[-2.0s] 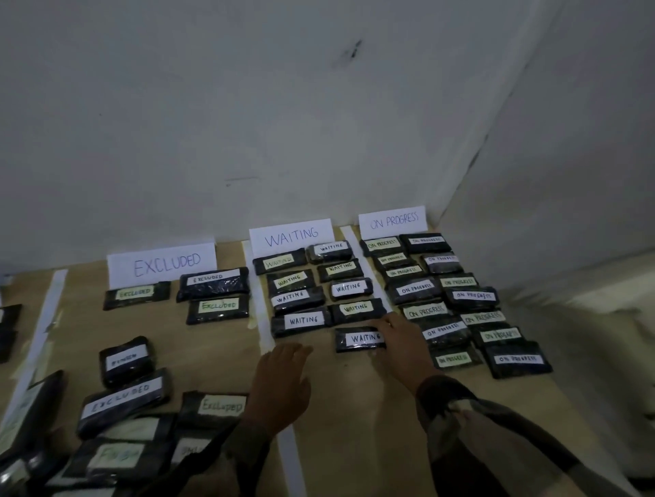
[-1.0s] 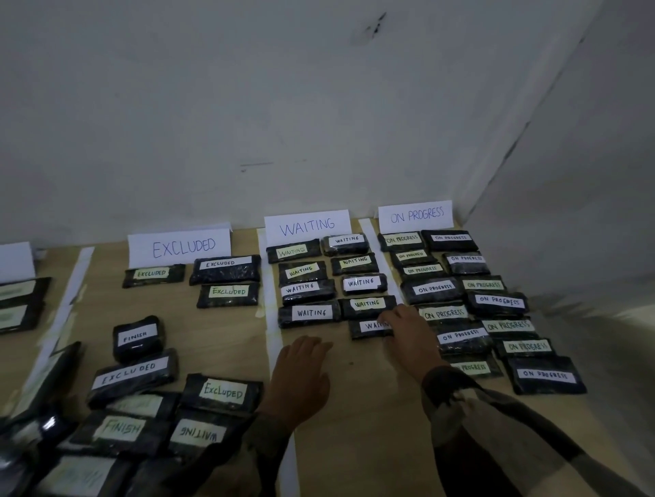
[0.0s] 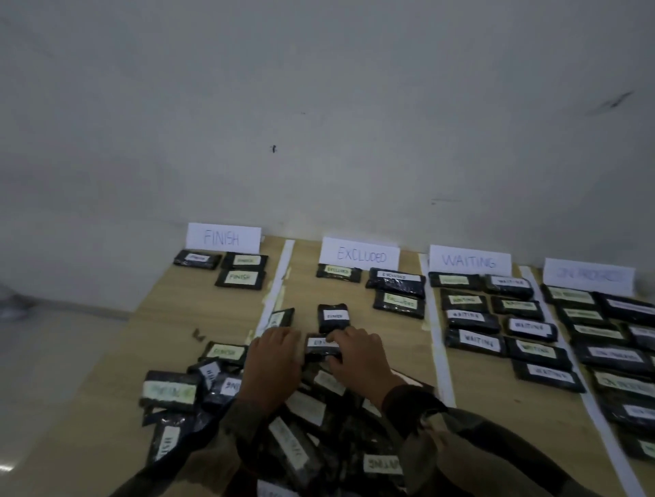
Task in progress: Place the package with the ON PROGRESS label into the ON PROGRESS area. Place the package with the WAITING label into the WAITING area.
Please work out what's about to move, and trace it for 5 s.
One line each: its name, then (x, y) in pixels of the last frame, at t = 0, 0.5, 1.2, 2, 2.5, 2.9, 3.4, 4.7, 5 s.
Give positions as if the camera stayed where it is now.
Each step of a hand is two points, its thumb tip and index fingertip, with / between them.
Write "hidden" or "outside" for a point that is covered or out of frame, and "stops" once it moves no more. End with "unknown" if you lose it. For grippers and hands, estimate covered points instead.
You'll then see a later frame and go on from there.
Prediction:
black package with pale green ON PROGRESS label: (278, 322) (278, 322) (279, 309) (325, 320) (476, 391) (615, 464) outside outside outside
left hand: (298, 359)/(295, 347) (238, 358)/(243, 339) (266, 315)/(271, 304) (309, 335)/(302, 310) (429, 400)/(426, 368) outside/(564, 443) outside/(601, 479) (459, 470)/(451, 419) (370, 438)/(368, 402)
right hand: (328, 350)/(329, 334) (263, 331)/(278, 319) (277, 312)/(268, 299) (323, 341)/(337, 309) (492, 425)/(492, 387) outside/(638, 461) outside (515, 470)/(493, 443) (414, 467)/(419, 435)

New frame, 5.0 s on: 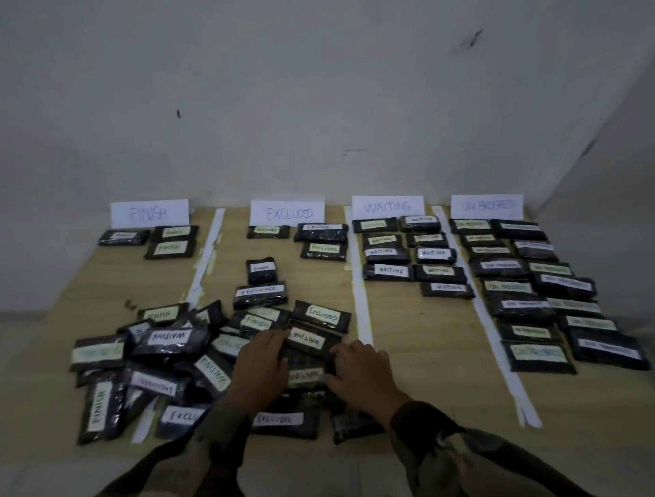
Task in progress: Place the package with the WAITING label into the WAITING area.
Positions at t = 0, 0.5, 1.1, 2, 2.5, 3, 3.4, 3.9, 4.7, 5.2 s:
slim black package with yellow WAITING label: (305, 376) (298, 370) (276, 331) (345, 317) (388, 298) (390, 294) stops
wide black package with yellow WAITING label: (310, 339) (310, 339) (310, 339) (310, 339) (310, 339) (310, 339) (310, 339) (310, 339) (298, 330) (289, 325)
left hand: (286, 357)/(286, 330) (279, 373)/(282, 341) (277, 338)/(276, 332) (306, 332)/(305, 299) (353, 325)/(350, 299) (365, 321)/(357, 293) (329, 308)/(328, 288) (283, 322)/(289, 300) (282, 334)/(290, 316) (288, 314)/(293, 308)
right hand: (323, 372)/(333, 350) (316, 366)/(314, 339) (274, 351)/(294, 317) (351, 331)/(353, 302) (396, 307)/(394, 282) (405, 315)/(401, 290) (377, 301)/(374, 298) (333, 324)/(337, 309) (318, 345)/(318, 342) (311, 314)/(298, 303)

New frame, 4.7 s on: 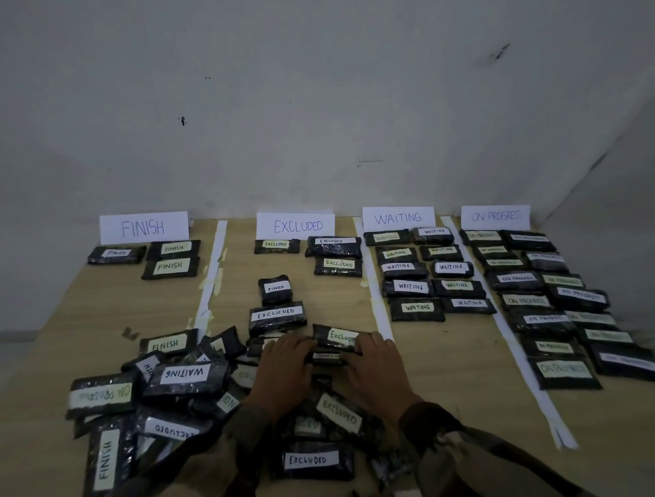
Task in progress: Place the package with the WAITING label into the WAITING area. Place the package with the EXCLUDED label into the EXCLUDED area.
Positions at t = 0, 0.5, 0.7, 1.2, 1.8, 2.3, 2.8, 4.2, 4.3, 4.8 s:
wide black package with yellow WAITING label: (325, 358) (319, 355) (315, 347) (330, 341) (436, 348) (476, 335) (473, 327) (479, 329) stops
slim black package with white EXCLUDED label: (392, 469) (392, 469) (392, 469) (392, 469) (392, 469) (392, 469) hidden (394, 417) (392, 409) (378, 375)
left hand: (309, 364)/(315, 343) (316, 342)/(319, 334) (309, 342)/(308, 332) (314, 340)/(315, 335) (397, 363)/(392, 328) (441, 379)/(436, 341) (450, 361)/(444, 325) (405, 452)/(402, 404) (393, 440)/(397, 396) (359, 360)/(367, 366)
right hand: (349, 374)/(347, 370) (344, 343)/(327, 330) (330, 347)/(331, 325) (327, 361)/(332, 321) (439, 366)/(442, 327) (487, 347)/(478, 313) (486, 337)/(476, 310) (419, 435)/(408, 404) (418, 422)/(407, 395) (412, 379)/(402, 364)

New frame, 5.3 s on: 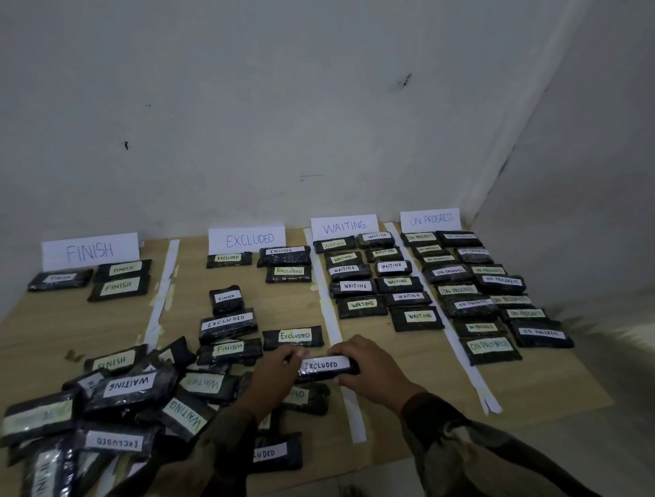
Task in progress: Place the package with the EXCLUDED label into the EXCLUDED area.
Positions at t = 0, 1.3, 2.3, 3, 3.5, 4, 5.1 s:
slim black package with white EXCLUDED label: (326, 366) (232, 269) (226, 271) stops
thick black package with white EXCLUDED label: (227, 325) (227, 325) (227, 325) (229, 325) (224, 325) (262, 301) (288, 288)
left hand: (300, 350)/(309, 351) (205, 287)/(203, 283) (190, 293)/(192, 289) (187, 330)/(189, 315) (207, 338)/(208, 304) (249, 316)/(240, 282) (258, 312)/(257, 289)
right hand: (333, 376)/(328, 348) (235, 265)/(241, 251) (233, 270)/(231, 258) (234, 322)/(245, 304) (239, 327)/(238, 309) (270, 314)/(270, 283) (294, 292)/(297, 268)

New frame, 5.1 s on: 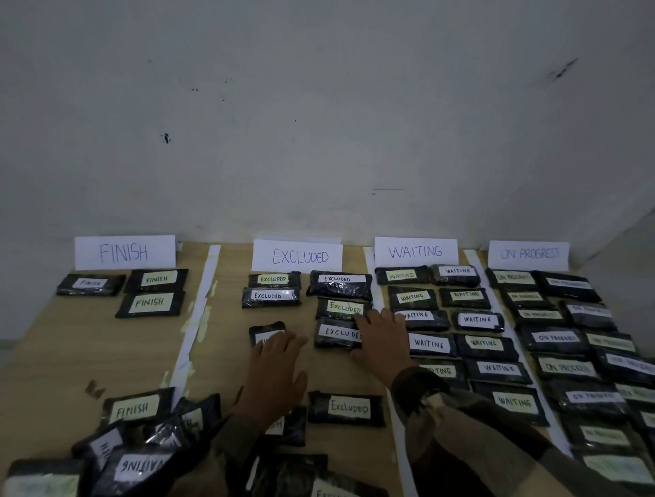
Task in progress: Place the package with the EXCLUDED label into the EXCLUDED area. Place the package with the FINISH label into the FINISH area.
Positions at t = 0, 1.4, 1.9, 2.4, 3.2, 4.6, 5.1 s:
small boxy black package with white FINISH label: (268, 334) (241, 339) (165, 321) (79, 305) (77, 299) stops
flat black package with yellow FINISH label: (136, 408) (136, 408) (136, 408) (136, 408) (136, 408) (138, 396) (103, 355)
left hand: (307, 370)/(307, 337) (218, 359)/(209, 317) (139, 357)/(125, 322) (84, 370)/(68, 337) (85, 365)/(70, 334) (121, 393)/(128, 385) (73, 361)/(66, 337)
right hand: (351, 344)/(358, 310) (244, 350)/(243, 318) (162, 336)/(168, 297) (77, 320)/(87, 282) (75, 311)/(84, 284) (152, 387)/(146, 375) (121, 359)/(114, 331)

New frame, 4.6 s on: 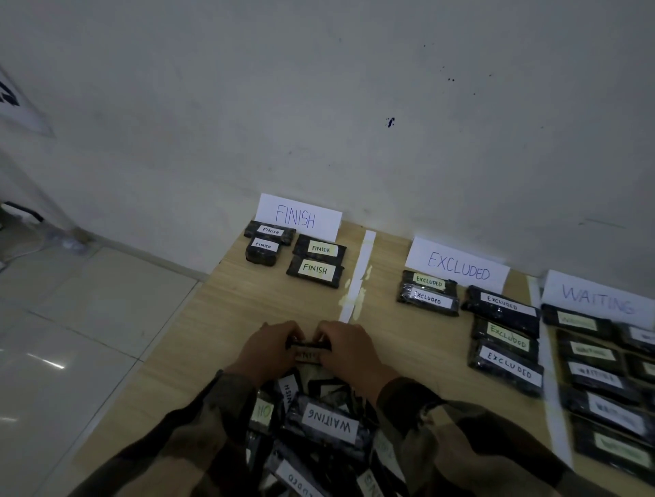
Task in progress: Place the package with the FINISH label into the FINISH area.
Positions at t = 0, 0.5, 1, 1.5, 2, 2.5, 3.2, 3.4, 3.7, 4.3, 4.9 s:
flat black package with yellow FINISH label: (308, 353) (288, 306) (251, 273) stops
squarish black package with white FINISH label: (289, 389) (289, 389) (289, 389) (289, 389) (289, 389) (289, 389) (310, 373) (316, 362) (324, 362) (305, 299) (296, 289)
left hand: (295, 344)/(300, 339) (268, 303)/(262, 280) (240, 316)/(232, 288) (241, 322)/(234, 296) (256, 336)/(259, 316) (288, 368)/(288, 353) (295, 376)/(295, 351) (294, 354)/(302, 345) (304, 339)/(315, 335) (277, 327)/(277, 299) (262, 330)/(264, 306)
right hand: (322, 349)/(317, 336) (302, 314)/(299, 287) (259, 285)/(265, 265) (260, 286)/(263, 265) (292, 335)/(275, 332) (317, 372)/(306, 361) (322, 369)/(338, 362) (326, 365)/(344, 351) (326, 385)/(323, 333) (301, 317)/(315, 282) (294, 307)/(304, 276)

